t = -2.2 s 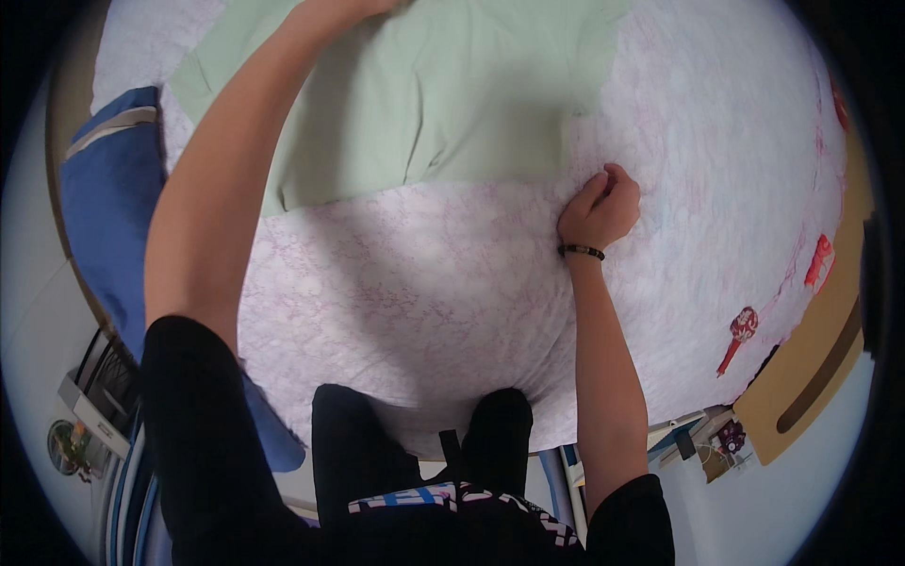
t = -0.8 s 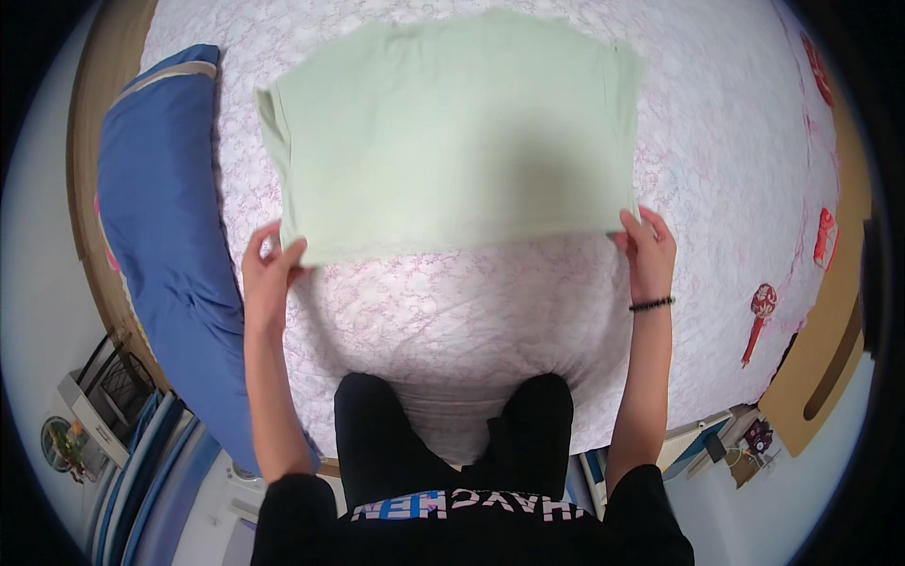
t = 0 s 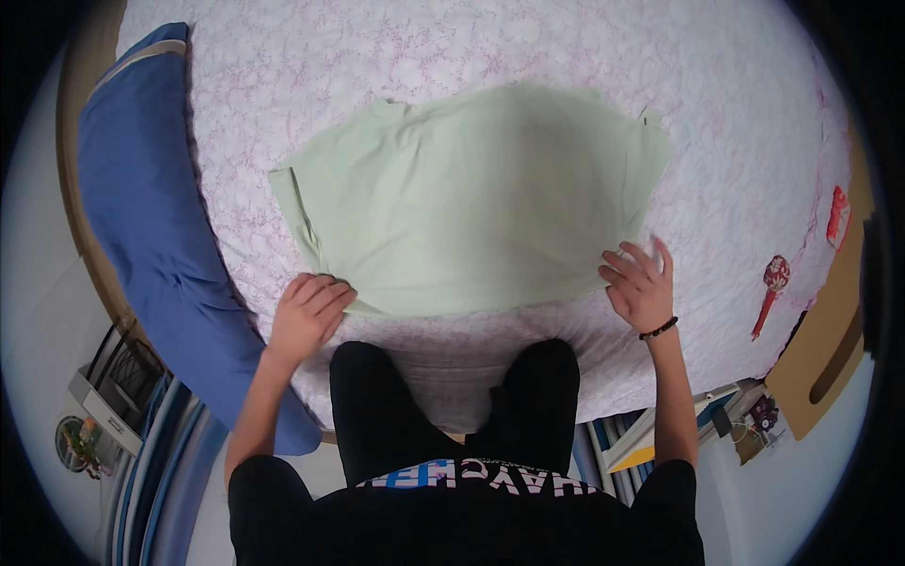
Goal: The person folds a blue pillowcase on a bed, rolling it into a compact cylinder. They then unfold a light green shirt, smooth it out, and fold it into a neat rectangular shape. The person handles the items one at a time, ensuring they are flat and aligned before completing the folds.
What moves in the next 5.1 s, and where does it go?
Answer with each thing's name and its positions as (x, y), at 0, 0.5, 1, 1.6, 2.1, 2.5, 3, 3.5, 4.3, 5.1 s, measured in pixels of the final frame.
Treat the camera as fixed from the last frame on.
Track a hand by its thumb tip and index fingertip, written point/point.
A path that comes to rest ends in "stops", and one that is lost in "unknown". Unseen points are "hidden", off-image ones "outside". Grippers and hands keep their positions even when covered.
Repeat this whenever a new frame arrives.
light green shirt: (471, 201) (461, 159) (463, 147) (463, 150) (454, 151) (457, 162) (465, 210) (445, 205) (427, 216) (450, 165)
left hand: (335, 311)/(351, 294) (265, 170)/(271, 154) (301, 173)/(291, 186) (355, 199)/(349, 155) (309, 135)/(302, 94) (271, 196)/(262, 186) (342, 323)/(345, 313) (440, 286)/(443, 283) (315, 196)/(299, 194) (301, 125)/(309, 113)
right hand: (619, 279)/(606, 268) (658, 113)/(660, 95) (609, 135)/(619, 153) (569, 166)/(572, 130) (596, 116)/(594, 68) (647, 170)/(649, 152) (602, 307)/(600, 287) (449, 151)/(449, 114) (584, 121)/(629, 99) (639, 109)/(618, 95)

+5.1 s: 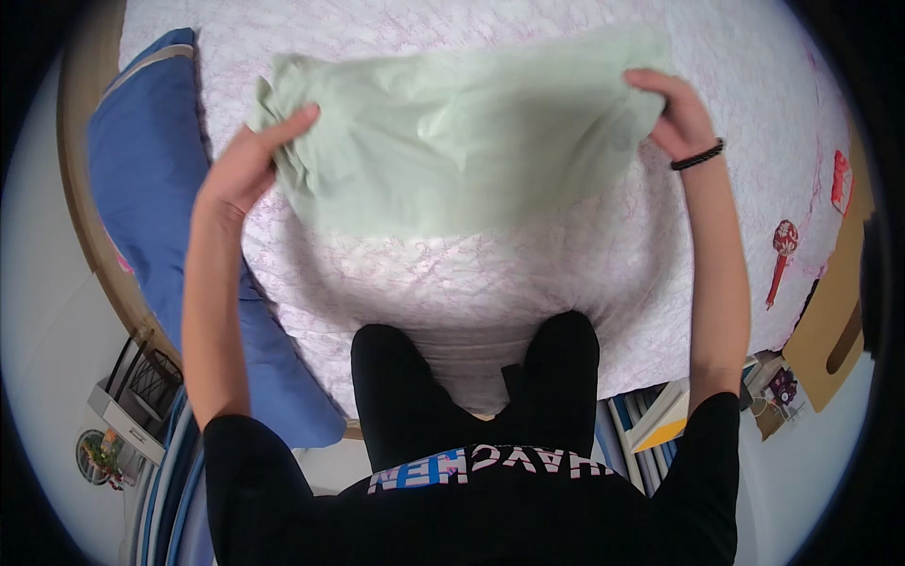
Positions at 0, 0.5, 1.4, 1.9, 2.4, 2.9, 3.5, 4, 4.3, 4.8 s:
light green shirt: (460, 139) (482, 101) (463, 137) (466, 156) (479, 165) (489, 164) (465, 163) (465, 161) (468, 156) (462, 168)
left hand: (317, 110)/(321, 102) (301, 211)/(333, 188) (389, 229)/(405, 211) (446, 243)/(435, 231) (422, 285)/(423, 278) (362, 230)/(361, 220) (361, 233)/(351, 241) (379, 228)/(375, 236) (388, 224)/(383, 230) (317, 243)/(313, 232)
right hand: (631, 77)/(610, 65) (677, 190)/(665, 169) (590, 210)/(582, 164) (547, 227)/(547, 204) (569, 264)/(566, 260) (622, 221)/(628, 214) (624, 226)/(620, 222) (641, 211)/(652, 203) (644, 206)/(654, 200) (650, 214)/(667, 206)

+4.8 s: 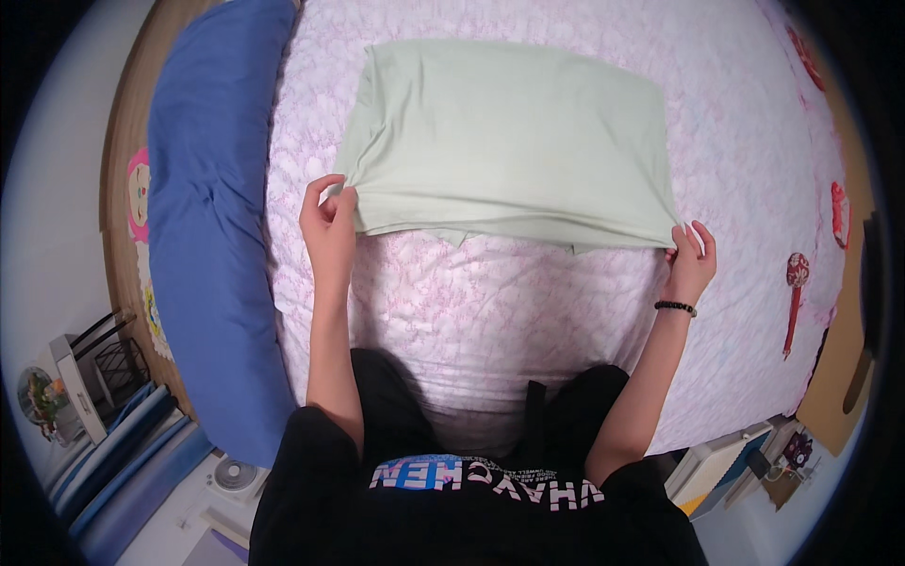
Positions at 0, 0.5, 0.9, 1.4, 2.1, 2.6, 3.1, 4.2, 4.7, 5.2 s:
light green shirt: (509, 144) (518, 153) (518, 154) (519, 153) (513, 160) (519, 162) (521, 161) (520, 161) (534, 164) (533, 141)
left hand: (350, 190)/(349, 183) (377, 173)/(338, 153) (352, 174)/(342, 179) (359, 170)/(346, 171) (344, 160)/(334, 163) (350, 166)/(333, 154) (364, 173)/(351, 173) (368, 169)/(368, 166) (401, 162)/(397, 154) (526, 225)/(511, 193)
right hand: (678, 226)/(692, 221) (657, 224)/(677, 224) (656, 227)/(657, 237) (653, 229)/(656, 245) (668, 221)/(677, 228) (651, 235)/(653, 244) (665, 232)/(673, 236) (659, 214)/(659, 212) (662, 204)/(666, 203) (540, 215)/(554, 195)

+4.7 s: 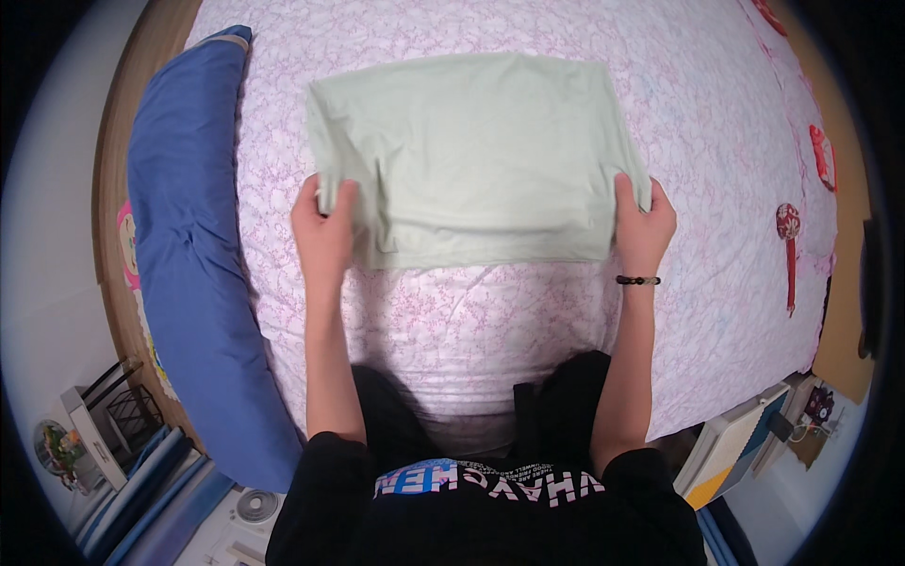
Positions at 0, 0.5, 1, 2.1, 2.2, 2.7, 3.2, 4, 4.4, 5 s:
light green shirt: (478, 161) (468, 138) (465, 142) (436, 182) (439, 186) (415, 163) (385, 101) (450, 189) (442, 192) (441, 194)
left hand: (350, 183)/(347, 176) (473, 222)/(457, 193) (469, 204)/(452, 184) (477, 225)/(463, 202) (478, 224)/(464, 201) (340, 184)/(341, 152) (357, 195)/(371, 174) (390, 234)/(368, 254) (384, 222)/(372, 231) (373, 206)/(367, 191)
right hand: (620, 176)/(626, 175) (486, 210)/(498, 187) (480, 246)/(471, 217) (378, 153)/(381, 144) (374, 157)/(384, 149) outside (595, 117)/(585, 98) (561, 181)/(572, 179) (471, 251)/(473, 226) (451, 227)/(455, 223)

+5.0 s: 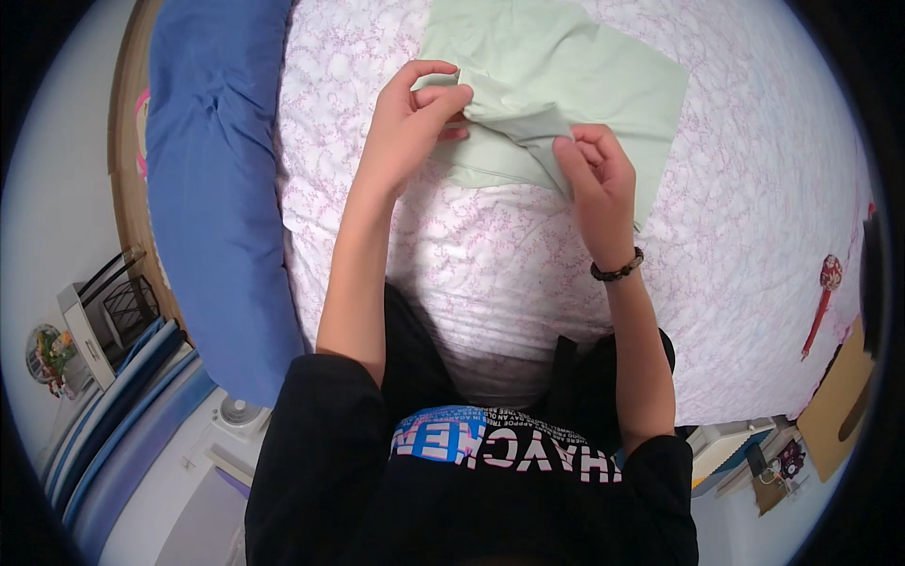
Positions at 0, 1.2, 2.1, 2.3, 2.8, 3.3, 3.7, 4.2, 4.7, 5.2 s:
light green shirt: (554, 102) (554, 104) (539, 97) (530, 89) (528, 84) (545, 84) (544, 98) (540, 97) (539, 93) (564, 98)
left hand: (469, 92)/(460, 76) (491, 133)/(464, 148) (457, 157)/(445, 165) (439, 142)/(437, 147) (434, 120)/(432, 130) (429, 106)/(434, 119) (436, 103)/(441, 112) (416, 58)/(431, 85) (427, 90)/(420, 104) (432, 106)/(424, 114)
right hand: (558, 142)/(559, 140) (508, 205)/(503, 198) (505, 32)/(497, 16) outside (552, 156)/(556, 146) (474, 146)/(467, 119) (468, 94)/(463, 87) (450, 97)/(440, 87) (521, 195)/(518, 182) (529, 155)/(503, 151)

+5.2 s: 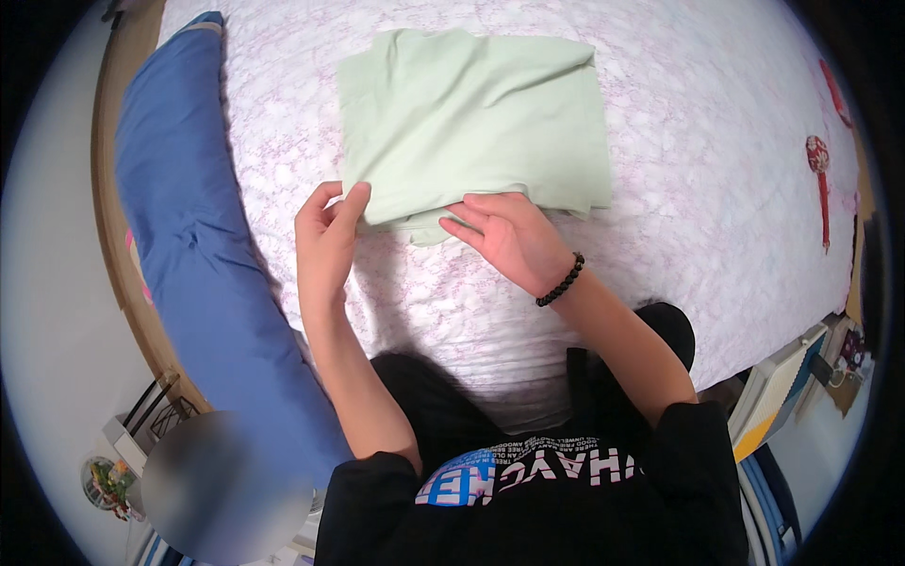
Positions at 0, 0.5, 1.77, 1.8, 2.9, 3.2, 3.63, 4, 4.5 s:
light green shirt: (478, 127) (469, 130) (466, 133) (466, 133) (485, 170) (488, 174) (492, 168) (497, 173) (501, 167)
left hand: (367, 187)/(366, 194) (406, 226)/(387, 230) (373, 208)/(341, 196) (374, 206)/(339, 196) (388, 84)/(372, 96) (362, 100)/(357, 113) (396, 108)/(364, 87) (547, 72)/(548, 41) (556, 102)/(565, 79)
right hand: (466, 196)/(444, 201) (581, 202)/(581, 182) (568, 209)/(572, 193) (567, 203)/(574, 184) (601, 154)/(629, 205) (605, 156)/(627, 188) (579, 123)/(598, 107) (580, 151)/(588, 154) (581, 194)/(594, 191)

